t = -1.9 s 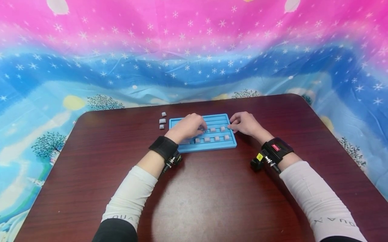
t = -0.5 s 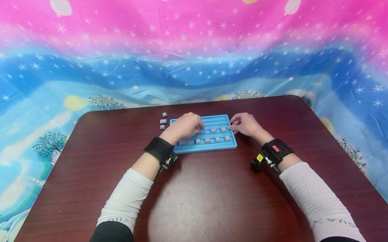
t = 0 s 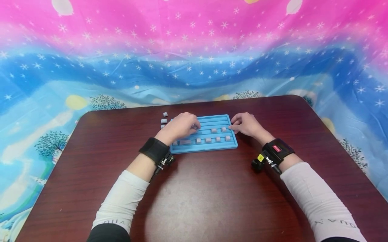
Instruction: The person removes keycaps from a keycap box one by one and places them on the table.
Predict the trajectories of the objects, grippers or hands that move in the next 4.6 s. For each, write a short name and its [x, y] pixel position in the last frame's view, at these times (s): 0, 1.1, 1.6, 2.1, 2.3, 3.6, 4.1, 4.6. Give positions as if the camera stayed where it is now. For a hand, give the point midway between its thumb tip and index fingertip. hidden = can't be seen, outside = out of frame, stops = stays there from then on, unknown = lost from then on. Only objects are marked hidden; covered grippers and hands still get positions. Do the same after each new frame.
small gray keycap: [195, 127] hidden hidden hidden hidden [162, 131] stops
left hand: [201, 130] [182, 130] [174, 129] [170, 131] [169, 131] [166, 131] stops

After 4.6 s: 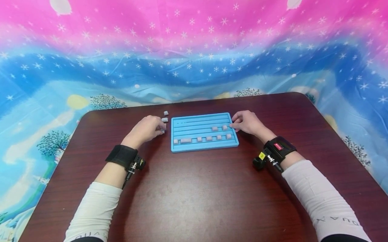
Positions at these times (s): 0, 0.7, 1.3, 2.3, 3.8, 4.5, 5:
left hand: [166, 131] [166, 130] [165, 130] [178, 124] [221, 127] stops

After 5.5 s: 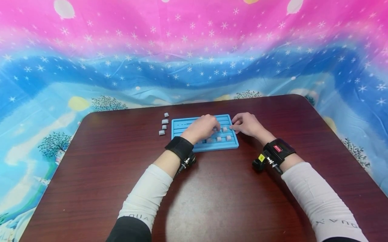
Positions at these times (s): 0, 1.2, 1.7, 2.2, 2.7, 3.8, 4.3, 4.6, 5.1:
small gray keycap: [215, 130] [212, 128] [204, 129] hidden hidden hidden hidden hidden hidden
left hand: [221, 130] [218, 130] [211, 131] [204, 132] [197, 131] [184, 132] [179, 132] [176, 132] [172, 132]

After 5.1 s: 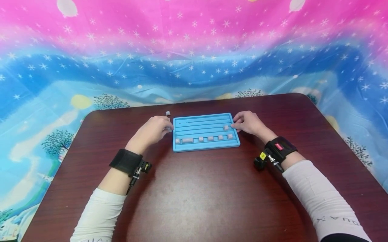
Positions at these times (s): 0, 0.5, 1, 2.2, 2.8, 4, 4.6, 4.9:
left hand: [173, 130] [169, 132] [168, 134] [167, 136] [167, 135] [208, 128] [225, 126] [232, 127]

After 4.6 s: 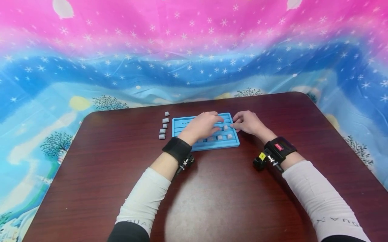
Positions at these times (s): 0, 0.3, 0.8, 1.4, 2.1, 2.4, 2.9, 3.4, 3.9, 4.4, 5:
small gray keycap: [226, 128] [226, 128] [227, 126] [226, 126] [223, 126] [221, 126] [215, 125] [209, 125] hidden hidden hidden
left hand: [224, 126] [231, 127] [233, 127] [232, 127] [229, 126] [227, 126] [221, 126] [215, 126] [208, 127] [202, 128] [193, 129]

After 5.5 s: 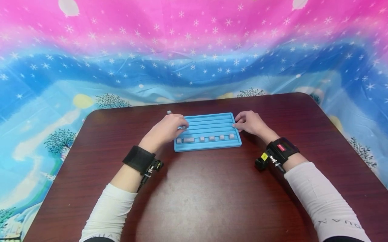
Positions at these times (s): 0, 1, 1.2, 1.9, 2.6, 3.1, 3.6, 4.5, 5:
left hand: [188, 130] [175, 132] [173, 133] [169, 136] [168, 140] [167, 141] [166, 142] [169, 137] [183, 137]

